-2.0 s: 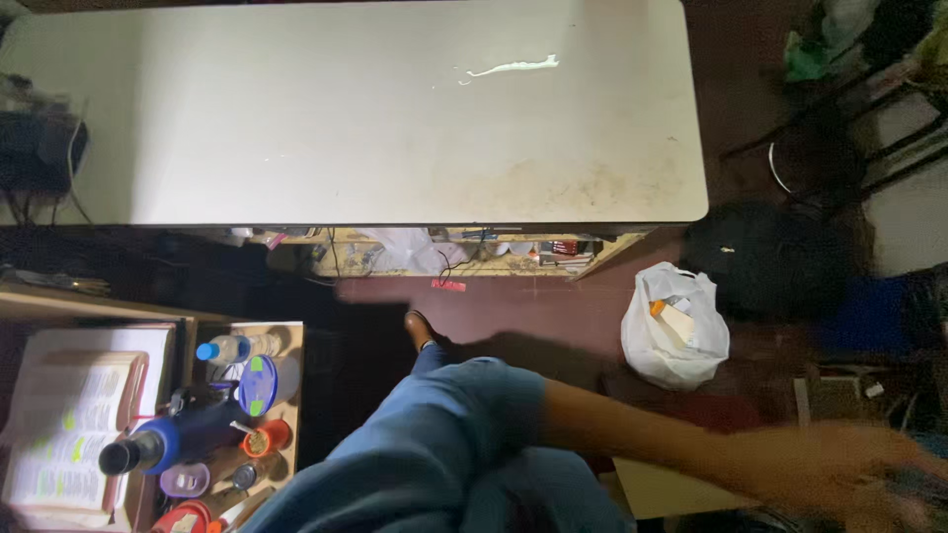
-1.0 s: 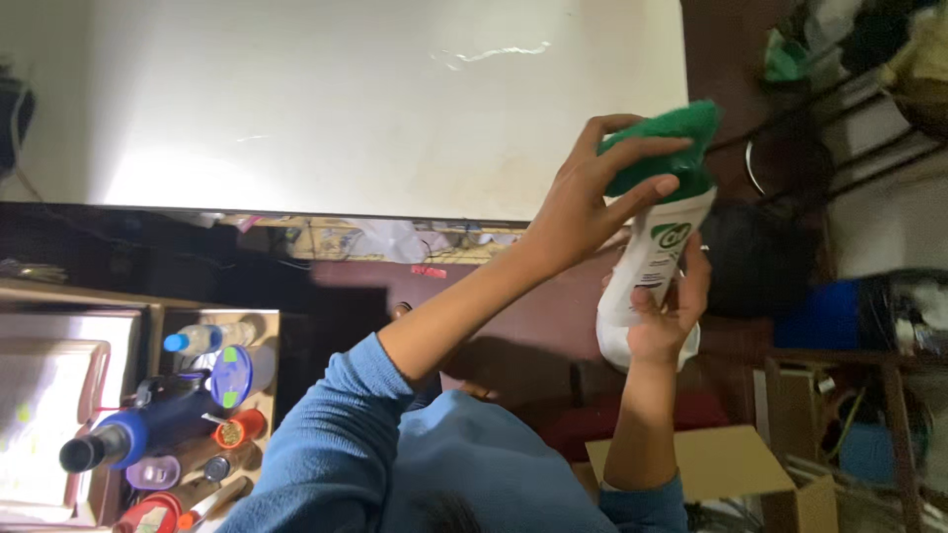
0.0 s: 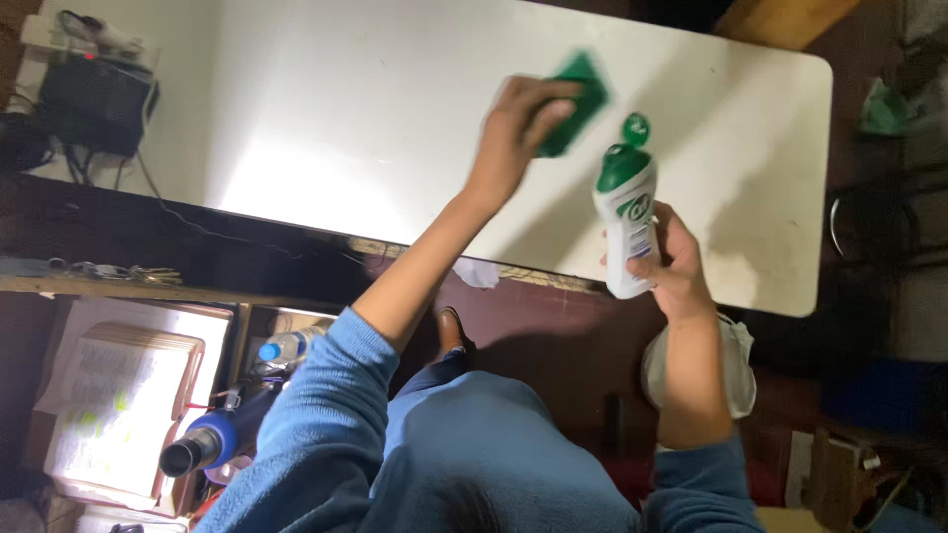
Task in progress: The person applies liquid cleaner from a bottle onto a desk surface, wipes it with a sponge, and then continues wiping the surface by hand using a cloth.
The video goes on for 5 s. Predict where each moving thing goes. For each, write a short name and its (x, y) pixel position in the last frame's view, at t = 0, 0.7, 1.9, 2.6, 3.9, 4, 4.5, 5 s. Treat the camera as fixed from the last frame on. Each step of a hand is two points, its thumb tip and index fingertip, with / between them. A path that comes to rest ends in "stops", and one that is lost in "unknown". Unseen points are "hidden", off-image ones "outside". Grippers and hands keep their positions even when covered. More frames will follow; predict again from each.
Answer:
green sponge: (572, 104) (303, 283) (400, 280) (572, 257) (424, 357) (394, 384) (331, 471) (316, 477)
white cleaner bottle with green cap: (628, 219) (405, 72) (676, 84) (901, 178) (435, 373) (410, 373) (331, 319) (327, 329)
left hand: (558, 112)/(571, 102) (286, 295)/(295, 285) (379, 288)/(389, 282) (569, 272)/(569, 256) (472, 404)/(439, 368) (440, 415)/(406, 383) (357, 482)/(338, 467) (332, 486)/(319, 471)
right hand: (628, 263)/(633, 207) (405, 87)/(415, 56) (683, 116)/(706, 73) (846, 212)/(902, 164) (381, 444)/(378, 379) (364, 415)/(355, 362) (327, 335)/(310, 320) (323, 349)/(299, 312)

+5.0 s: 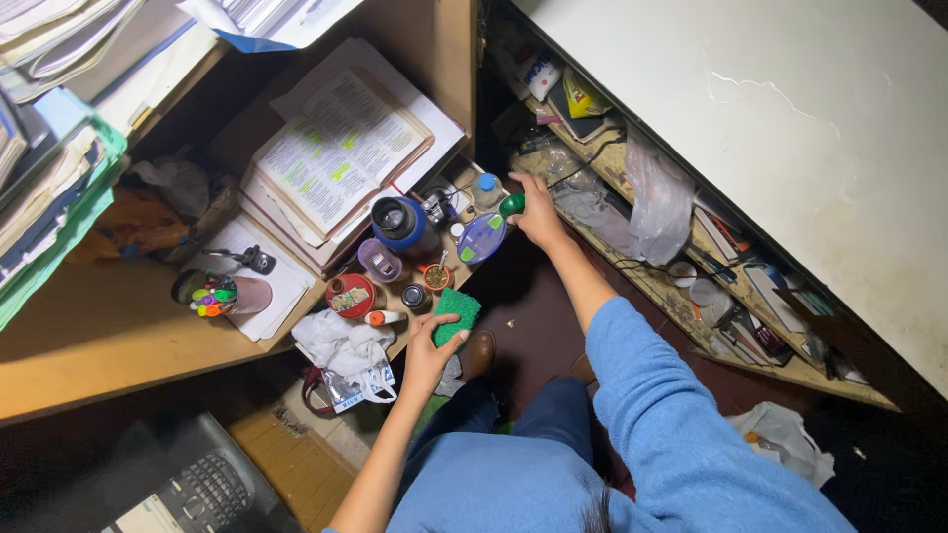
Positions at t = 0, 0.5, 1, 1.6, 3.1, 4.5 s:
green sponge: (455, 317) (550, 301) (690, 325) (894, 354) (859, 183) (859, 183)
left hand: (467, 332)/(457, 314) (534, 308)/(543, 293) (671, 327)/(677, 317) (844, 399)/(871, 346) (784, 168)/(790, 171) (931, 231)/(928, 236)
right hand: (506, 219)/(513, 173) (891, 503)/(880, 460) outside (889, 344)/(933, 340) (898, 196)/outside outside

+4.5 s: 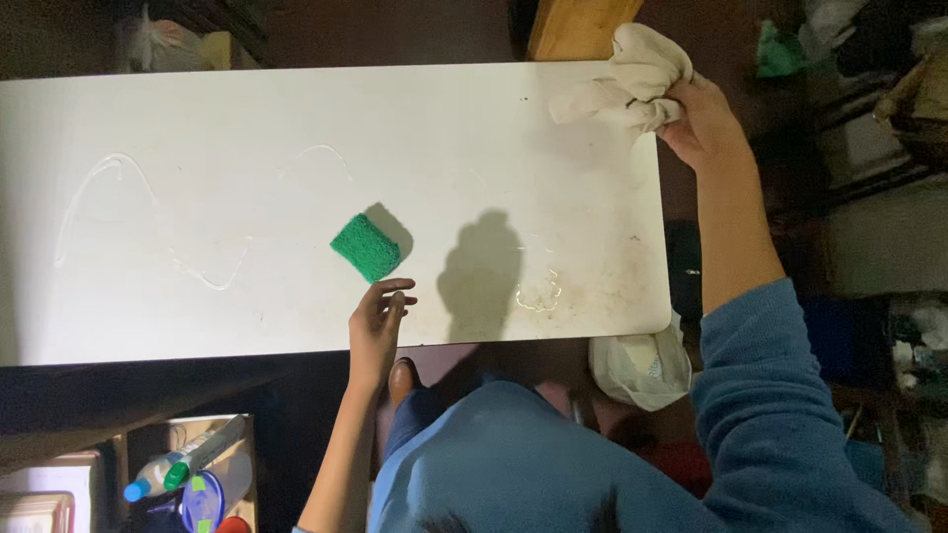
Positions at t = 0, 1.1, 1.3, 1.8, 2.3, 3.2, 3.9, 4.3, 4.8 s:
white cloth: (634, 81) (179, 448) (196, 480) outside outside outside outside outside outside
left hand: (399, 294)/(411, 288) (163, 402)/(184, 401) (189, 428)/(208, 413) (249, 455)/(259, 424) (223, 504)/(260, 475) outside outside outside outside
right hand: (657, 77)/(652, 57) (292, 371)/(292, 355) (289, 387)/(278, 368) outside/(258, 508) outside outside outside outside outside

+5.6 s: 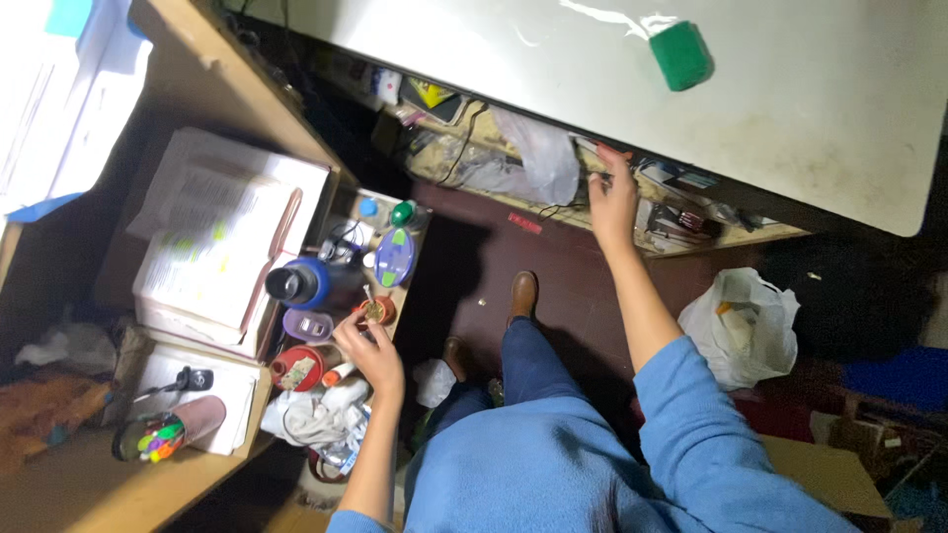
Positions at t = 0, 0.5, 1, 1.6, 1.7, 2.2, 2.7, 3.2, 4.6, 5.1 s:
green sponge: (680, 55) (646, 41) (713, 56) outside (807, 40) (773, 15) (770, 35) (757, 58) (785, 21) (759, 12)
left hand: (371, 321)/(363, 314) (534, 176)/(543, 175) (565, 155)/(575, 155) (587, 100)/(598, 98) (585, 98)/(595, 96) (572, 81)/(583, 82) (585, 64)/(592, 67) (568, 78)/(578, 76) (627, 136)/(638, 132) (618, 144)/(624, 140)
right hand: (594, 174)/(602, 150) (641, 70)/(637, 40) (687, 88)/(699, 47) (740, 31)/outside (762, 70)/(794, 29) (732, 51)/(760, 6) (731, 62)/(756, 23) (727, 79)/(746, 44) (778, 64)/(764, 30) (759, 49)/(738, 16)

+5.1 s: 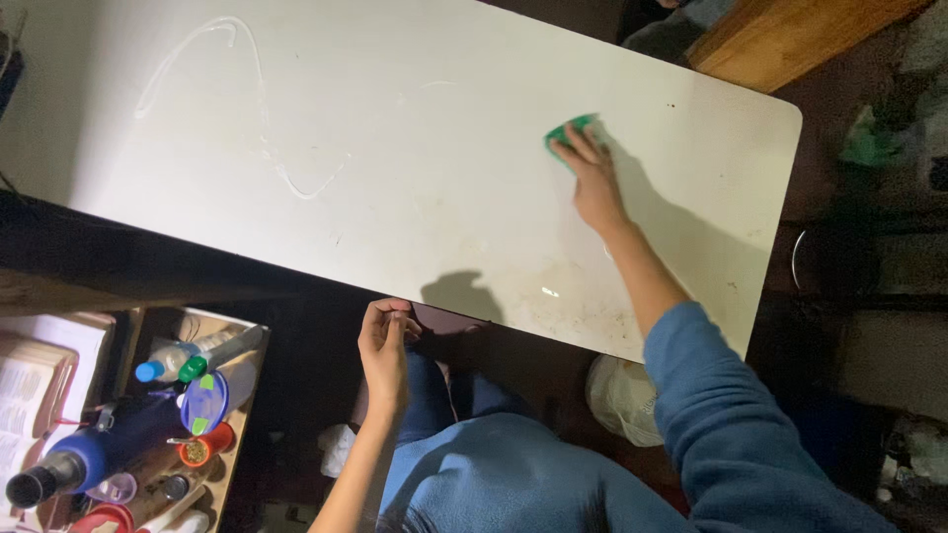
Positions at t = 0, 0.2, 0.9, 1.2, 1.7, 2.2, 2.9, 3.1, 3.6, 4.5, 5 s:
green sponge: (572, 138) (541, 226) (394, 196) (615, 212) (440, 214) (489, 194) (464, 221) (478, 154) (507, 256) (540, 224) (552, 259)
left hand: (401, 313)/(407, 310) (376, 328)/(383, 325) (322, 309)/(328, 306) (302, 329)/(309, 325) (278, 364)/(287, 358) (321, 353)/(330, 348) (360, 354)/(368, 350) (359, 365)/(366, 361) (363, 365)/(372, 362) (369, 356)/(379, 354) (398, 344)/(408, 341)
right hand: (579, 173)/(551, 142) (557, 238)/(525, 236) (399, 248)/(375, 196) (587, 243)/(598, 195) (457, 244)/(421, 211) (499, 223)/(460, 207) (484, 240)/(448, 229) (470, 198)/(448, 158) (494, 296)/(484, 246) (538, 259)/(527, 219) (557, 285)/(531, 254)

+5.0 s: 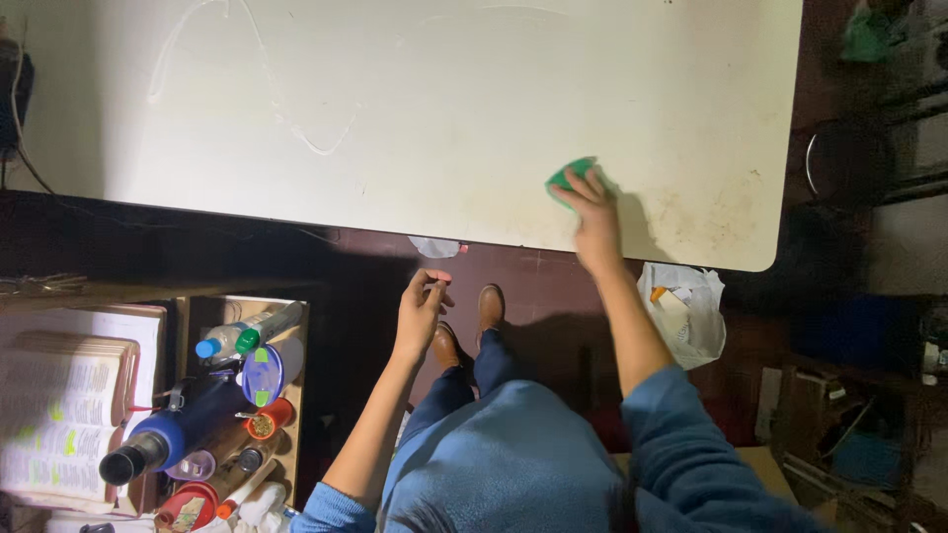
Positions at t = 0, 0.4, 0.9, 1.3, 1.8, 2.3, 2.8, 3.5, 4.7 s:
green sponge: (575, 181) (468, 153) (644, 188) (547, 193) (567, 196) (655, 183) (692, 179) (774, 143) (648, 167)
left hand: (440, 283)/(448, 280) (417, 298)/(426, 295) (421, 307)/(427, 302) (426, 317)/(432, 312) (440, 315)/(446, 311) (490, 299)/(496, 296) (524, 279)/(530, 273) (539, 273)/(544, 268) (550, 261)/(554, 255)
right hand: (584, 206)/(554, 178) (453, 194)/(451, 143) (616, 215)/(630, 169) (540, 238)/(535, 183) (563, 235)/(554, 190) (645, 222)/(648, 177) (683, 214)/(687, 168) (744, 172)/(751, 126) (659, 199)/(639, 166)

